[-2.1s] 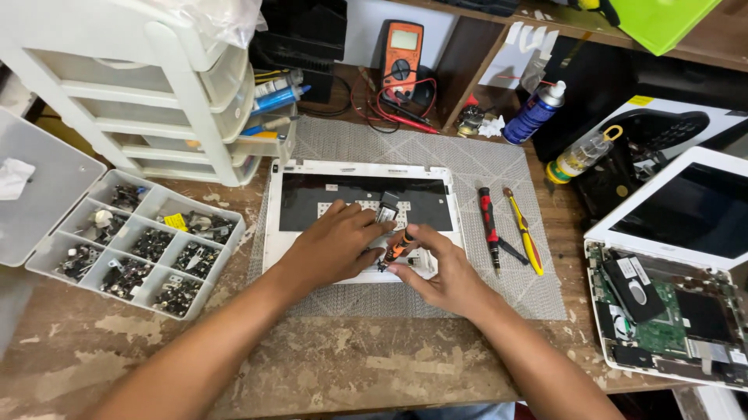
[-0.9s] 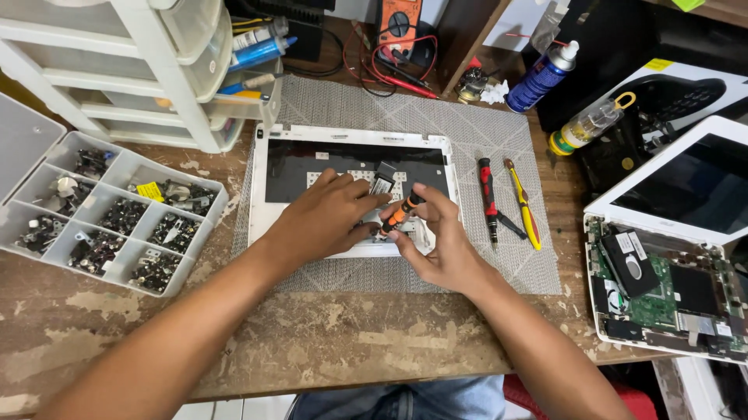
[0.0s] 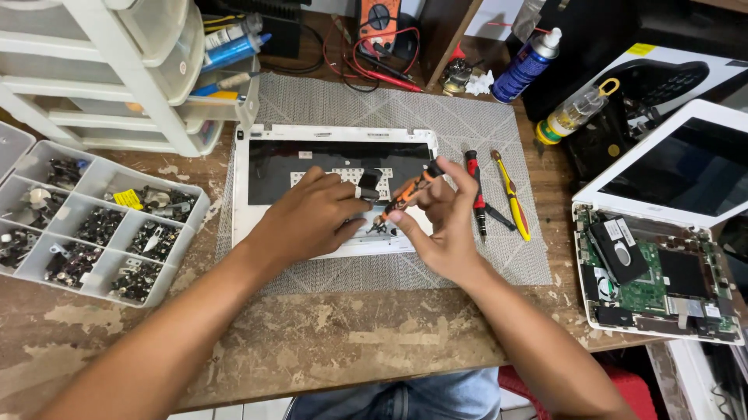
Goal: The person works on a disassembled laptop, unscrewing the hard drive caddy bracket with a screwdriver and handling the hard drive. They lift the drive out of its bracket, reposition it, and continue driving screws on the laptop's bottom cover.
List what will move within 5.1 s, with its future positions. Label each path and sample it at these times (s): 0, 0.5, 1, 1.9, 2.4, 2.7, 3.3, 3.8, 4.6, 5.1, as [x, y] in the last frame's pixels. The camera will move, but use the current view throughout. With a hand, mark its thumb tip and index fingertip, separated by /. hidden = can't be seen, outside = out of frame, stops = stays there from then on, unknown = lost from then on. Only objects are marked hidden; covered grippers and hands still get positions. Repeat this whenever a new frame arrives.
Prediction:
orange and black screwdriver: [407, 192] [434, 175] [433, 174] [436, 172] [437, 173] [435, 174] [433, 177] stops
left hand: [361, 224]/[364, 214] [379, 229]/[378, 218] [377, 222]/[380, 221] [374, 219]/[382, 214] [376, 221]/[382, 215] [368, 214]/[370, 213] [292, 198]/[280, 199] [293, 203]/[281, 202] [317, 226]/[315, 209] [340, 240]/[357, 206]
right hand: [399, 215]/[441, 161] [420, 186]/[476, 133] [419, 188]/[477, 135] [420, 189]/[480, 135] [422, 190]/[483, 137] [423, 190]/[484, 137] [423, 192]/[480, 140] [419, 194]/[477, 138] stops

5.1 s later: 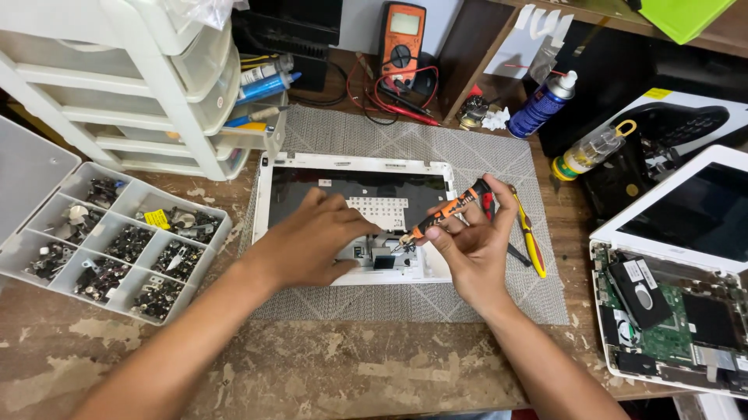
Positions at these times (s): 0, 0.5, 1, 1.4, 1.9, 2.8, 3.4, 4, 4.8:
orange and black screwdriver: [444, 211] [447, 210] [447, 210] [442, 214] [402, 254] [390, 255] [383, 267] [384, 265] [391, 251]
white laptop cover with black panel: [355, 218] [355, 218] [362, 226] [366, 231] stops
left hand: [353, 270]/[371, 237] [362, 233]/[371, 221] [367, 238]/[381, 220] [369, 244]/[380, 232] [361, 242]/[358, 236] [340, 267]/[341, 254] [374, 221]/[368, 225] [390, 269]/[398, 247] [400, 264]/[401, 249]
right hand: [431, 230]/[490, 176] [430, 230]/[489, 177] [430, 229]/[493, 176] [424, 233]/[485, 182] [391, 273]/[420, 232] [381, 275]/[403, 236] [377, 285]/[388, 257] [378, 272]/[377, 255] [388, 278]/[402, 236]

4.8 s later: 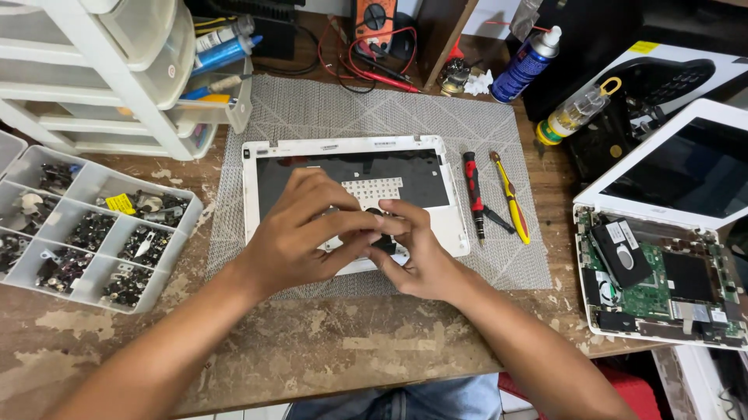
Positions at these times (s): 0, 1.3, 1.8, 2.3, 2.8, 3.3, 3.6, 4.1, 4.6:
left hand: [380, 237]/[380, 221] [362, 225]/[376, 213] [372, 234]/[367, 221] [377, 240]/[368, 223] [372, 235]/[368, 221] [374, 246]/[366, 226] [366, 234]/[363, 224] [365, 243]/[372, 230] [369, 247]/[373, 232]
right hand: [370, 252]/[382, 209] [354, 252]/[351, 247] [362, 252]/[360, 252] [359, 255]/[364, 253] [360, 253]/[359, 248] [363, 257]/[352, 252] [360, 258]/[351, 251] [361, 263]/[344, 253] [361, 261]/[358, 261]

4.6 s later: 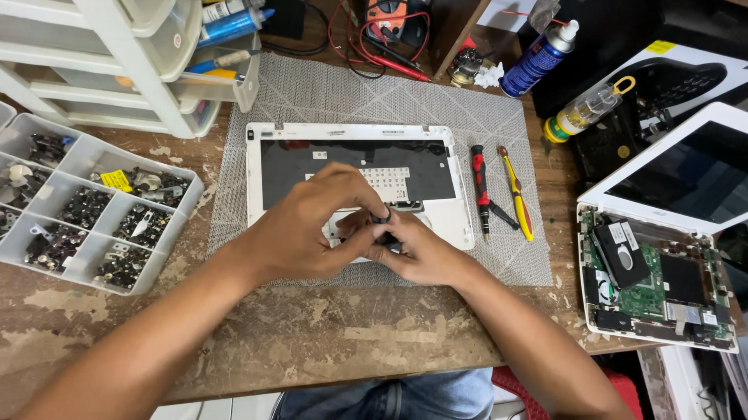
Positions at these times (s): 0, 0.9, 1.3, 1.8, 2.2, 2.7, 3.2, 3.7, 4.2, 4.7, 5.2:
orange and black screwdriver: [378, 220] [370, 216] [372, 212] [379, 214] [381, 216] [374, 232] [372, 229] [372, 227] [390, 213] [402, 206] [404, 197]
white laptop cover with black panel: [355, 191] [355, 191] [355, 191] [355, 191] [355, 191] [355, 191] [361, 194] [367, 186] [388, 176] stops
left hand: [383, 236]/[387, 221] [391, 238]/[377, 209] [386, 221]/[380, 211] [383, 224]/[383, 206] [370, 217]/[387, 190] [352, 212]/[354, 227] [335, 271]/[343, 245] [336, 259]/[342, 240] [358, 245]/[362, 235] [381, 244]/[379, 220] [377, 240]/[377, 223]
right hand: [368, 251]/[366, 250] [369, 241]/[358, 227] [360, 250]/[357, 234] [367, 240]/[355, 230] [373, 238]/[379, 202] [369, 249]/[377, 213] [364, 248]/[363, 215] [370, 240]/[365, 211] [390, 230]/[385, 204] [397, 222]/[402, 186] [401, 218]/[409, 176]

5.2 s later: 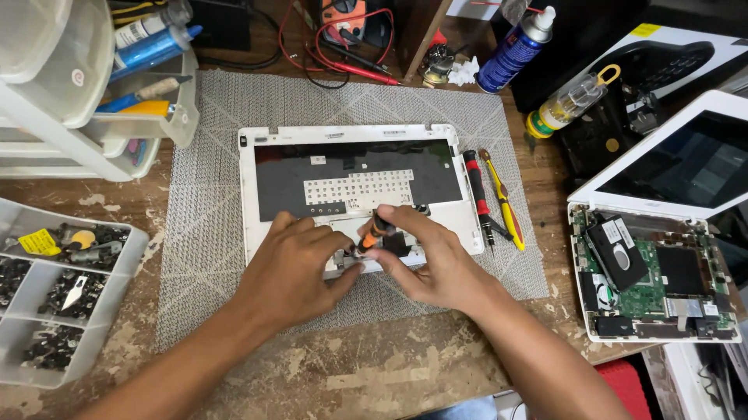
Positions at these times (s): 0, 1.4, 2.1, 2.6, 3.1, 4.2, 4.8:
orange and black screwdriver: [373, 231] [374, 232] [384, 218] [408, 189] [409, 187] [413, 186] [403, 189]
left hand: [351, 273]/[349, 255] [316, 256]/[333, 238] [320, 246]/[332, 242] [348, 259]/[355, 249] [351, 255]/[353, 252] [340, 240]/[342, 237] [345, 248]/[343, 240]
right hand: [373, 253]/[375, 210] [369, 253]/[380, 207] [380, 242]/[405, 183] [401, 210]/[446, 139] [400, 209]/[444, 140] [404, 203]/[455, 137] [390, 211]/[434, 149]

